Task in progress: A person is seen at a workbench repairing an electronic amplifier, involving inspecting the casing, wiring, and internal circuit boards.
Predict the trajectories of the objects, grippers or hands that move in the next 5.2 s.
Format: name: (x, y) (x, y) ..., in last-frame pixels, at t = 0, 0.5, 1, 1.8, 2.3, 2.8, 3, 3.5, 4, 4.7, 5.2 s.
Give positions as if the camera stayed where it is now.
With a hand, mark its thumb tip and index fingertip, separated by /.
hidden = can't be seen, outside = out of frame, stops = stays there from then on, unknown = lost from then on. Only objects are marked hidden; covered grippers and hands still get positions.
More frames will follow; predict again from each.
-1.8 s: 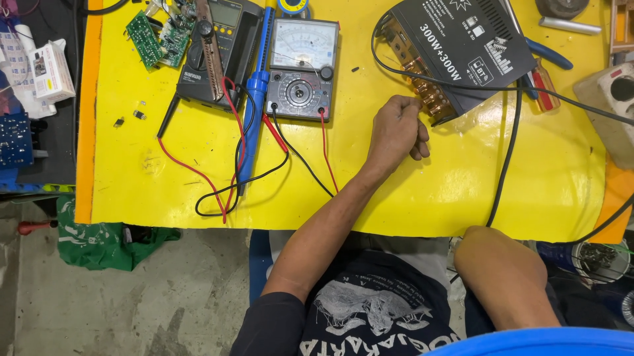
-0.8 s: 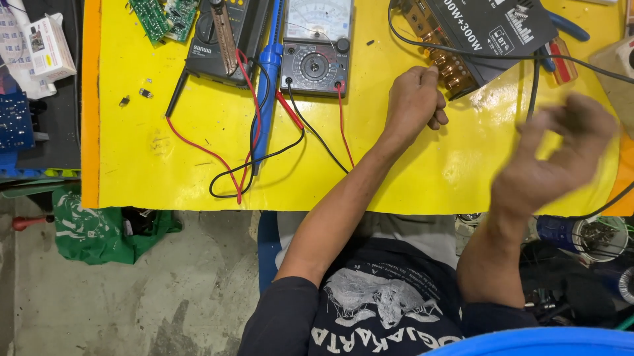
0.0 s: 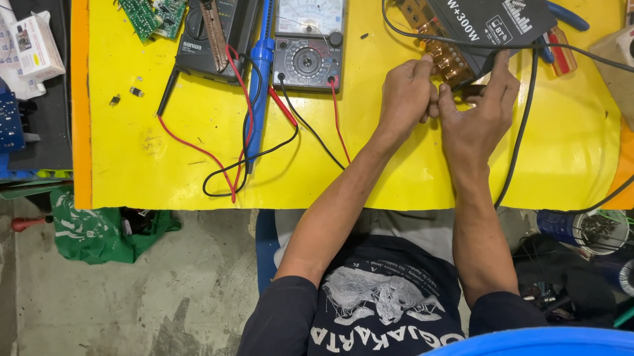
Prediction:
black and copper amplifier: (474, 20) (481, 20) (485, 14) (505, 13) (507, 10) outside stops
black power cord: (485, 45) (485, 45) (485, 45) (485, 45) (485, 45) (485, 45) (485, 45) (485, 45) (485, 45) (485, 45) (493, 26)
left hand: (429, 58)/(437, 75) (427, 65)/(425, 46) (431, 64)/(435, 36) (454, 67)/(452, 28) (455, 72)/(452, 28) (456, 76)/(467, 27) stops
right hand: (446, 83)/(506, 52) (461, 78)/(520, 40) (477, 77)/(527, 34) (514, 73)/(570, 32) (518, 66)/(538, 58) (502, 48)/(507, 43) (505, 50)/(513, 41) (503, 44)/(516, 55) (506, 51)/(511, 39) (504, 46)/(514, 49) (506, 46)/(519, 15)

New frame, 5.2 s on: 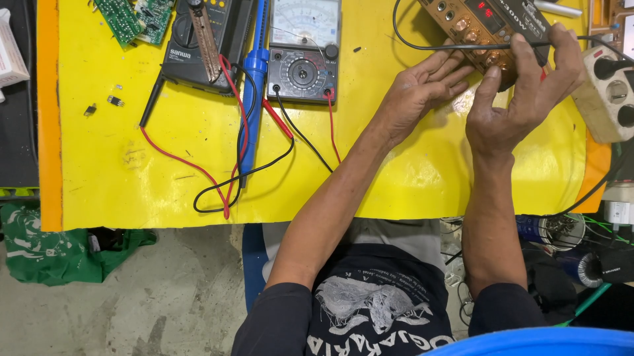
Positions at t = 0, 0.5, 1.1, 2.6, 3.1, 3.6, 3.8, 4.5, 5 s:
black power cord: (490, 46) (478, 97) (480, 110) (451, 83) (485, 114) stops
left hand: (453, 93)/(458, 47) (450, 95)/(455, 43) (455, 66)/(461, 44) stops
right hand: (502, 66)/(514, 38) (483, 95)/(484, 97) (498, 82)/(522, 77) (464, 35)/(480, 27) (525, 36)/(520, 17) (507, 33)/(515, 21) stops

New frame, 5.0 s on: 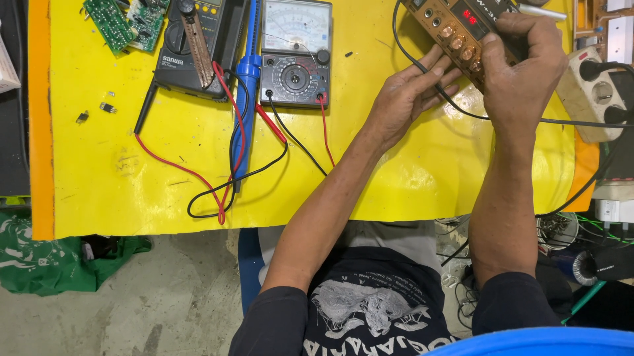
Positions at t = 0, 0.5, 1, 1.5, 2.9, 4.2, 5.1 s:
right hand: (495, 39)/(501, 25) (491, 40)/(501, 25) (515, 38)/(515, 23) (515, 63)/(521, 54) (484, 72)/(493, 71) (483, 68)/(497, 79) (489, 76)/(489, 65)

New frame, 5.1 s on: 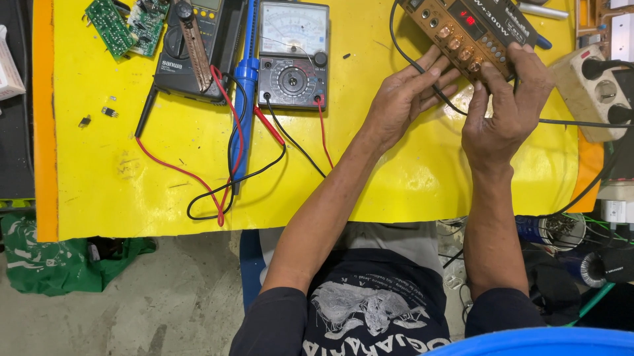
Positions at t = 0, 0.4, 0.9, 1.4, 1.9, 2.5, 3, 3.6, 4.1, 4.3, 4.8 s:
black power cord: (461, 112) (460, 112) (455, 109) (449, 104) (444, 101) (439, 97) (438, 95) (441, 97) (442, 97) (441, 97) (445, 102)
right hand: (485, 77)/(484, 65) (481, 74)/(488, 68) (464, 70)/(491, 62) (469, 62)/(478, 62) (457, 51)/(471, 53) (459, 56)/(471, 48) (456, 54)/(473, 50) (456, 53)/(479, 49) (464, 67)/(484, 53) (465, 70)/(483, 56) (462, 66)/(476, 51)

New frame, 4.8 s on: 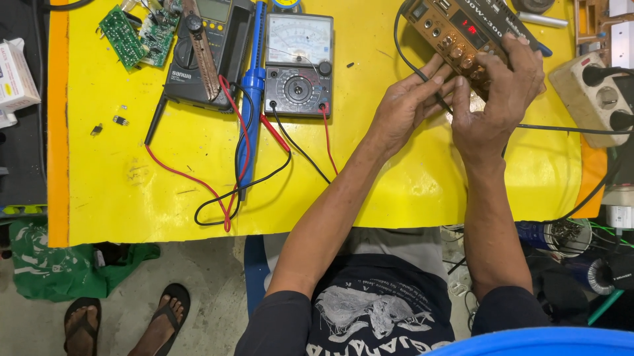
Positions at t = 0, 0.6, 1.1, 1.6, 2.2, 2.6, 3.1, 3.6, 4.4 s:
black power cord: (448, 109) (445, 106) (445, 106) (445, 105) (444, 105) (442, 104) (438, 97) stops
right hand: (465, 74)/(478, 59) (461, 62)/(476, 68) (466, 61)/(473, 57) (465, 63)/(469, 57) (465, 64)/(472, 61) (456, 59)/(476, 53) (449, 48)/(463, 56) (450, 50)/(462, 51) (452, 52)/(457, 47)

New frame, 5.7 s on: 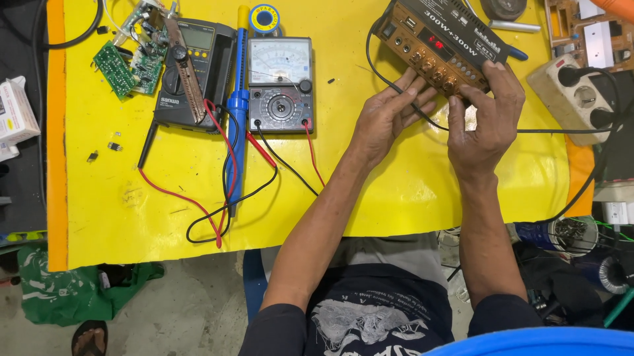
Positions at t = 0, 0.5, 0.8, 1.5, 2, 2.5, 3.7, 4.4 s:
right hand: (458, 94)/(463, 86) (456, 89)/(467, 90) (459, 93)/(464, 89) (458, 92)/(464, 89) (454, 89)/(467, 91) (459, 93)/(462, 88) (458, 91)/(467, 89) (478, 55)/(475, 47)

